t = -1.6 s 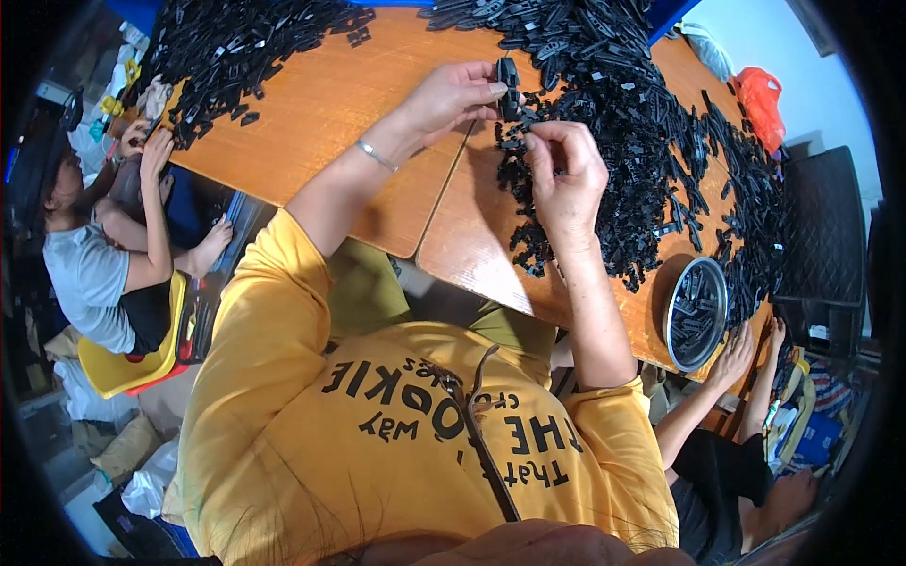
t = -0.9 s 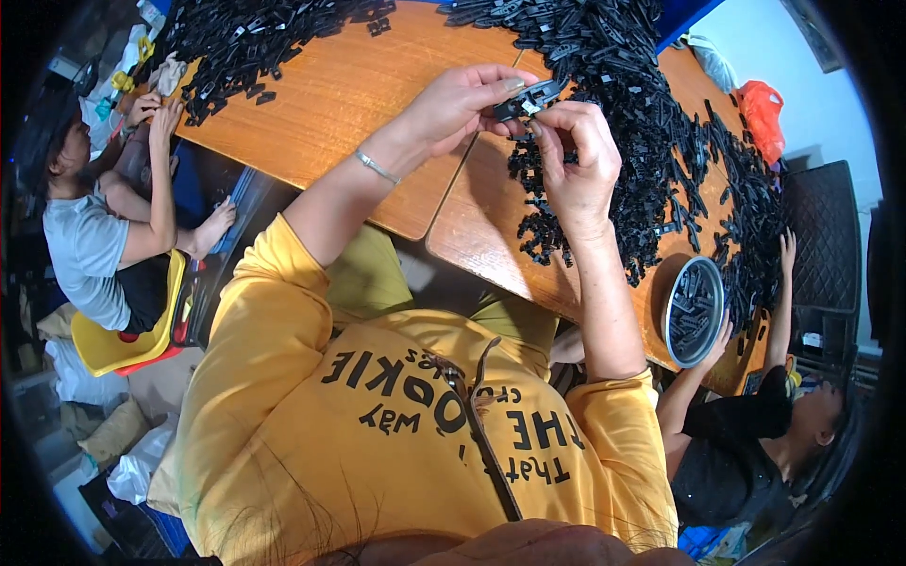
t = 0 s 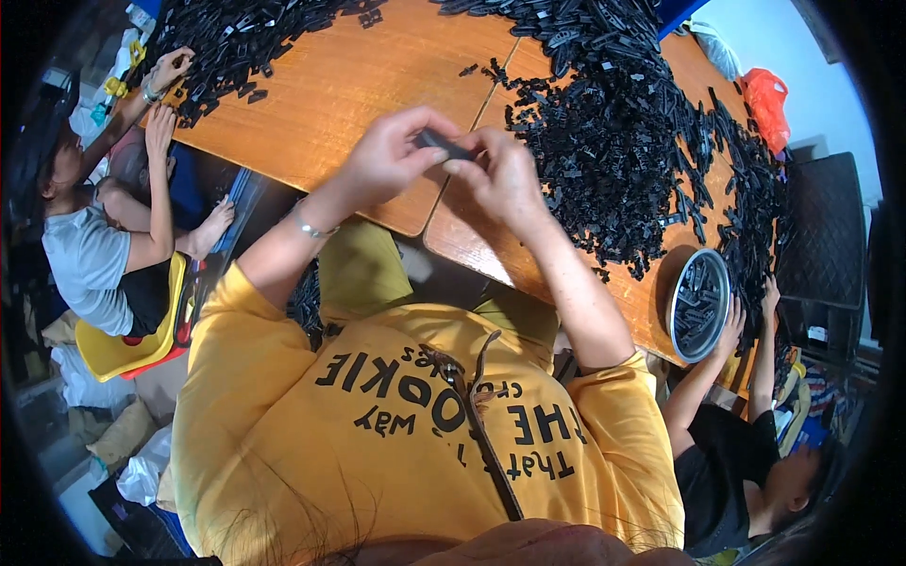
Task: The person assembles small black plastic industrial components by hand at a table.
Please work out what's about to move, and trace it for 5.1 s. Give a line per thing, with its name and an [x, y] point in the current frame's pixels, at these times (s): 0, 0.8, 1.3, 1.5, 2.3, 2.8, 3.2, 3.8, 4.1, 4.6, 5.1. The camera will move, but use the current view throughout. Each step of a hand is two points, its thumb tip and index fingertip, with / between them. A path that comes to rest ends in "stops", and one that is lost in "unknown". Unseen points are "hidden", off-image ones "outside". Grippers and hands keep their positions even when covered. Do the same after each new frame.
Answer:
black oblong plastic clip body: hidden hidden hidden [475, 63] [452, 74] [467, 94] [478, 85] [483, 102] [481, 112] [471, 134] [464, 151]
small black plastic insert: hidden hidden hidden [473, 116] [465, 144] [494, 94] [492, 102] [489, 115] [495, 122] hidden hidden
left hand: [443, 156]/[454, 138] [469, 15]/outside [479, 36]/[486, 15] [470, 71]/[482, 39] [442, 80]/[436, 64] [464, 103]/[458, 85] [472, 93]/[470, 63] [469, 88]/[487, 75] [474, 93]/[489, 96] [475, 112]/[488, 119] [463, 156]/[471, 144]
right hand: [446, 167]/[465, 157] [478, 80]/[477, 77] [484, 105]/[483, 98] [476, 123]/[483, 114] [463, 152]/[485, 143] [498, 102]/[513, 102] [494, 110]/[506, 109] [491, 120]/[503, 116] [502, 128]/[509, 122] [497, 139]/[496, 132] [465, 170]/[479, 152]

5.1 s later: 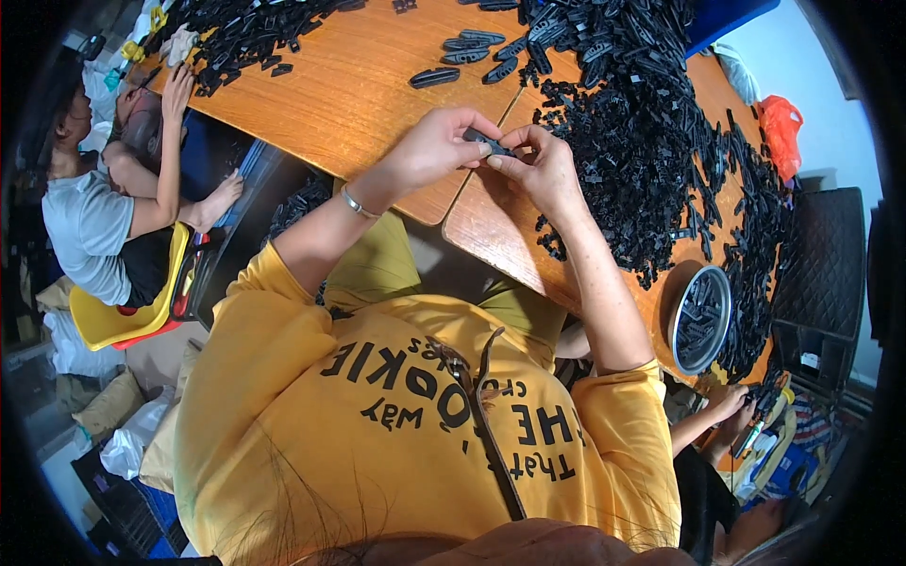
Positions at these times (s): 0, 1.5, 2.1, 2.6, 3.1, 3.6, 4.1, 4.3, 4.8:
black oblong plastic clip body: [490, 144] [455, 141] [463, 139] [465, 136] [465, 135] [464, 134] [462, 123] [464, 124] [469, 129]
left hand: [490, 149]/[498, 139] [456, 149]/[467, 115] [458, 143]/[468, 115] [461, 140]/[468, 124] [462, 140]/[468, 127] [461, 133]/[466, 122] [455, 123]/[459, 106] [453, 127]/[458, 110] [458, 136]/[463, 114]
right hand: [489, 164]/[504, 148] [462, 157]/[469, 147] [477, 147]/[473, 141] [470, 155]/[481, 131] [466, 160]/[469, 126] [479, 152]/[495, 138] [508, 136]/[512, 124] [497, 146]/[503, 135] [494, 147]/[501, 133]

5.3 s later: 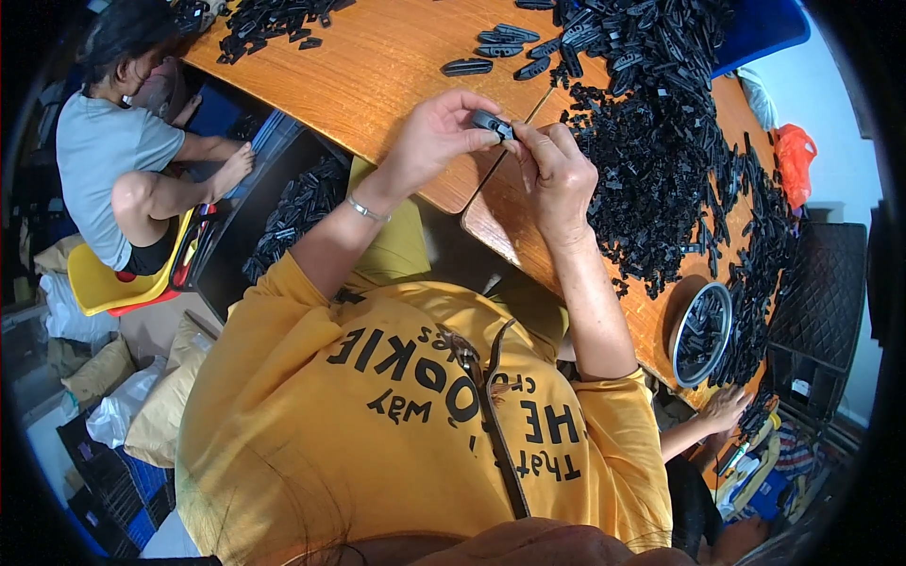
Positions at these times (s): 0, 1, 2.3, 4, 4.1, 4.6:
black oblong plastic clip body: [466, 67] [466, 67] [498, 91] hidden hidden hidden
left hand: [491, 135]/[496, 112] [298, 144]/[299, 131] [494, 100]/[495, 84] [321, 170]/[326, 155] [310, 169]/[313, 155] [536, 69]/[527, 57]
right hand: [512, 142]/[519, 127] [563, 121]/[574, 113] [526, 110]/[530, 104] [494, 154]/[501, 138] [529, 146]/[535, 131] [573, 137]/[573, 128]

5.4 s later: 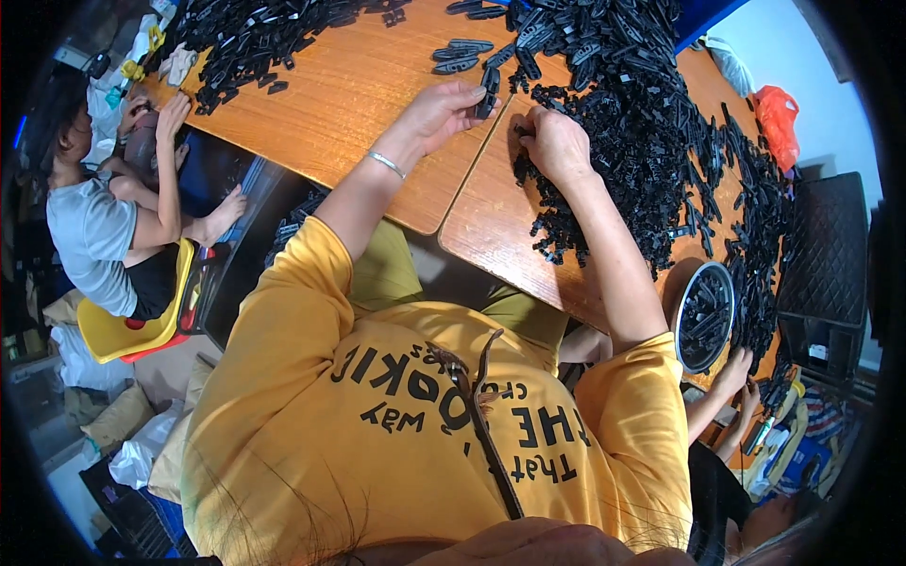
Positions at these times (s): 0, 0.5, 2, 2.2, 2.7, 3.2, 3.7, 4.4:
black oblong plastic clip body: [487, 93] [484, 93] [506, 107] [505, 106] [501, 123] [505, 128] [401, 135] hidden
left hand: [480, 91]/[487, 95] [476, 90]/[482, 93] [495, 98]/[503, 102] [496, 97]/[502, 102] [505, 102]/[513, 113] [503, 131]/[508, 126] [399, 147]/[416, 116] [459, 70]/[452, 55]
right hand: [530, 139]/[535, 128] [518, 138]/[523, 126] [532, 119]/[536, 117] [533, 122]/[536, 117] [532, 128]/[527, 122] [518, 133]/[521, 119] [450, 145]/[461, 128] [506, 143]/[508, 135]

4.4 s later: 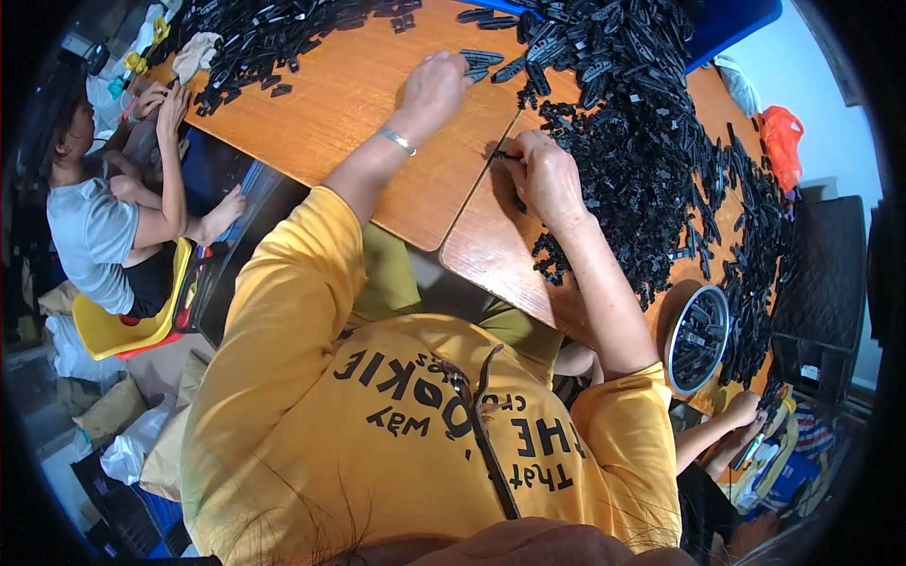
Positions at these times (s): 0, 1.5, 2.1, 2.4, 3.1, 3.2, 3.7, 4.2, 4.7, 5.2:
black oblong plastic clip body: [470, 75] [502, 121] [387, 155] hidden hidden hidden hidden hidden hidden hidden
black oblong plastic clip body: [473, 64] [473, 64] [473, 64] [473, 64] [474, 63] [478, 64] [503, 112] [509, 125] [455, 146] hidden
small black plastic insert: hidden hidden hidden [522, 193] [516, 178] [516, 177] [521, 120] hidden hidden hidden
left hand: [470, 82]/[463, 67] [503, 130]/[509, 108] [392, 149]/[404, 140] [296, 225]/[298, 203] [466, 70]/[463, 58] [474, 83]/[466, 78] [489, 106]/[497, 109] [507, 125]/[512, 98] [458, 156]/[465, 136] [298, 216]/[292, 200]
right hand: [514, 162]/[517, 154] [515, 134]/[525, 132] [505, 166]/[520, 163] [526, 193]/[521, 186] [523, 185]/[527, 178] [520, 183]/[525, 173] [521, 123]/[537, 124] [517, 135]/[529, 133] [441, 174]/[469, 174] [538, 142]/[540, 137]

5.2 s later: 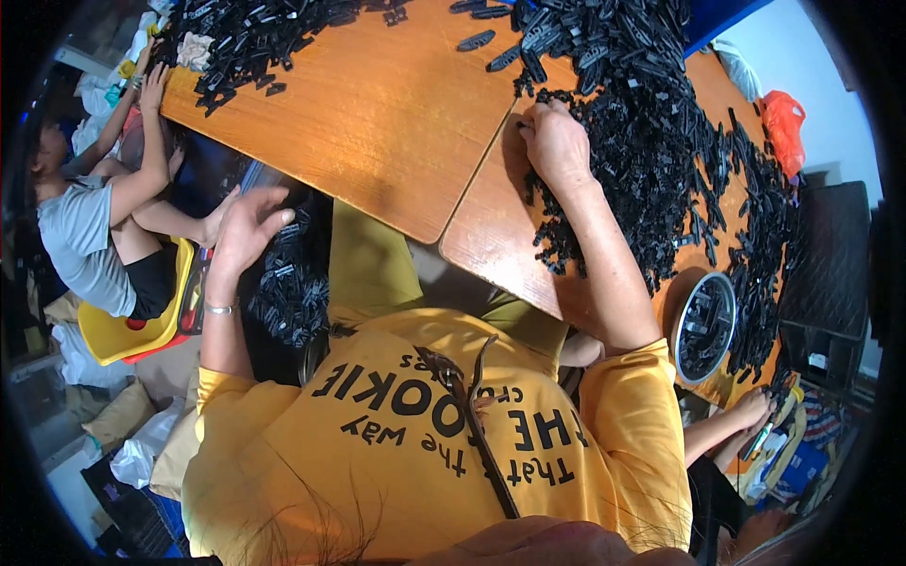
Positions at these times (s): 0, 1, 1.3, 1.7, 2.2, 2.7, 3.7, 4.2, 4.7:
black oblong plastic clip body: [504, 58] [513, 83] [517, 87] [524, 98] [513, 101] [388, 181] hidden hidden hidden
black oblong plastic clip body: [476, 41] [476, 41] [476, 41] [476, 41] [476, 41] [476, 41] [484, 44] [497, 83] [497, 101]
small black plastic insert: hidden hidden hidden hidden hidden hidden [525, 115] [516, 85] [514, 98]
left hand: [293, 215]/[286, 200] [500, 75]/[510, 80] [505, 82]/[513, 84] [517, 97]/[534, 75] [515, 111]/[525, 88] [393, 180]/[403, 161] [482, 48]/[471, 41] [486, 72]/[501, 78] [494, 73]/[510, 83]
right hand: [531, 128]/[533, 123] [527, 108]/[540, 108] [536, 109]/[546, 105] [539, 105]/[548, 106] [517, 122]/[529, 120] [425, 191]/[449, 188] [524, 122]/[536, 115] [522, 97]/[529, 91] [527, 109]/[528, 104]

